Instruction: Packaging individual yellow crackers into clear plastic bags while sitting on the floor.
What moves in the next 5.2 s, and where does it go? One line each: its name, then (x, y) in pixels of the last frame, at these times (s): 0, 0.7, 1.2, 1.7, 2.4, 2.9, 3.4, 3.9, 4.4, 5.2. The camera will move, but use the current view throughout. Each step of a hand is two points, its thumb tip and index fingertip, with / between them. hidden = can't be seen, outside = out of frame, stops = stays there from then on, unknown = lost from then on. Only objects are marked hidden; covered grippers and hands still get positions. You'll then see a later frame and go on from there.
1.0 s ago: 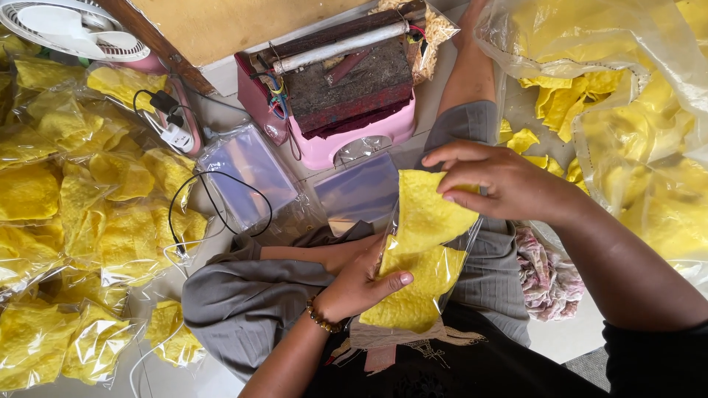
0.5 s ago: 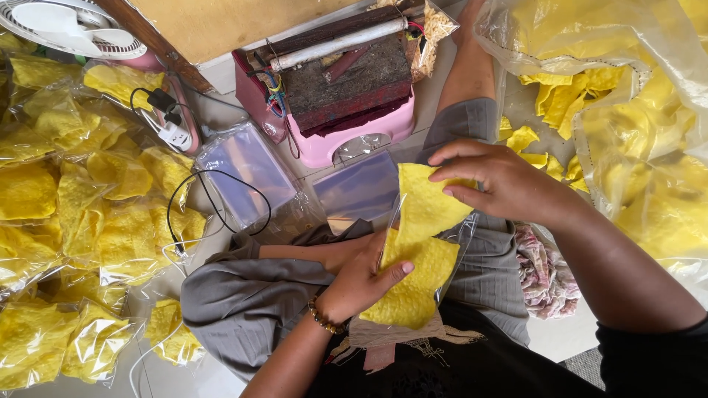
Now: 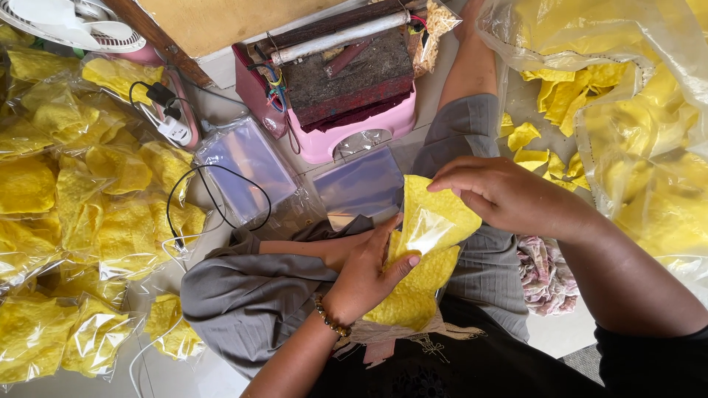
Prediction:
small clear bag of yellow crackers: (418, 276) (413, 286) (412, 256) (426, 262) (403, 206) (390, 208) (416, 190) (401, 230) (400, 231) (384, 200)
large yellow cracker: (436, 216) (425, 262) (417, 250) (428, 265) (407, 207) (394, 208) (418, 194) (406, 230) (403, 238) (384, 202)
small yellow cracker pieces: (519, 134) (519, 134) (519, 134) (519, 134) (507, 130) (483, 145) (436, 176) hidden hidden hidden
left hand: (417, 250)/(399, 209) (401, 243)/(398, 212) (399, 230)/(395, 193) (418, 231)/(421, 233) (402, 207)/(378, 172) (390, 210)/(362, 170) (415, 208)/(399, 158) (393, 212)/(389, 189) (369, 208)/(381, 193) (333, 202)/(337, 204)
right hand: (460, 187)/(426, 186) (443, 220)/(421, 225) (435, 228)/(420, 227) (473, 183)/(464, 184) (506, 137)/(505, 123) (513, 131)/(508, 126) (461, 164)/(439, 150) (418, 195)/(404, 193) (448, 170)/(428, 152) (442, 178)/(442, 181)

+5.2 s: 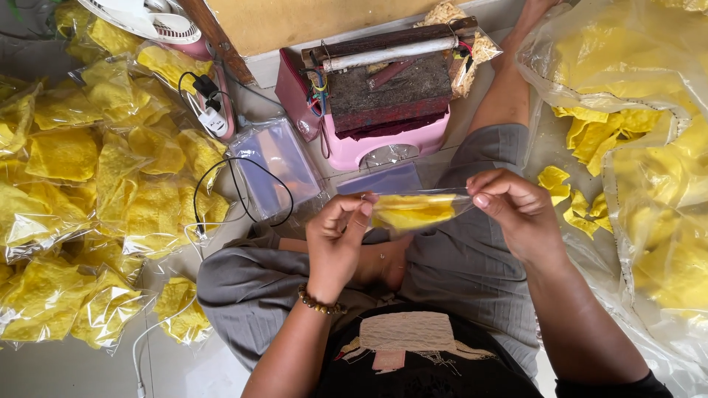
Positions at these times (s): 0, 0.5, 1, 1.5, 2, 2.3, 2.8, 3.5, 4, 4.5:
small clear bag of yellow crackers: (416, 210) (410, 200) (401, 119) (397, 115) (402, 144) (406, 204) hidden hidden hidden hidden
large yellow cracker: (416, 212) (411, 201) (405, 120) (402, 115) (403, 144) (410, 203) hidden hidden hidden hidden
large clear sack of yellow crackers: (639, 149) (639, 149) (639, 149) (639, 149) (639, 149) (639, 149) (639, 149) (687, 189) (676, 190) (665, 187)
left hand: (368, 205)/(371, 208) (365, 195)/(372, 179) (366, 76)/(365, 80) (355, 70)/(355, 71) (376, 123)/(382, 121) (371, 176)/(378, 176) (125, 229)/(98, 220) (375, 198)/(366, 190) (378, 214)/(362, 191) (387, 210)/(367, 189)
right hand: (474, 197)/(474, 199) (457, 204)/(457, 197) (441, 60)/(440, 61) (433, 53)/(434, 55) (423, 107)/(425, 88) (446, 165)/(436, 168) (540, 188)/(532, 184) outside (703, 231)/outside (631, 215)/(642, 232)

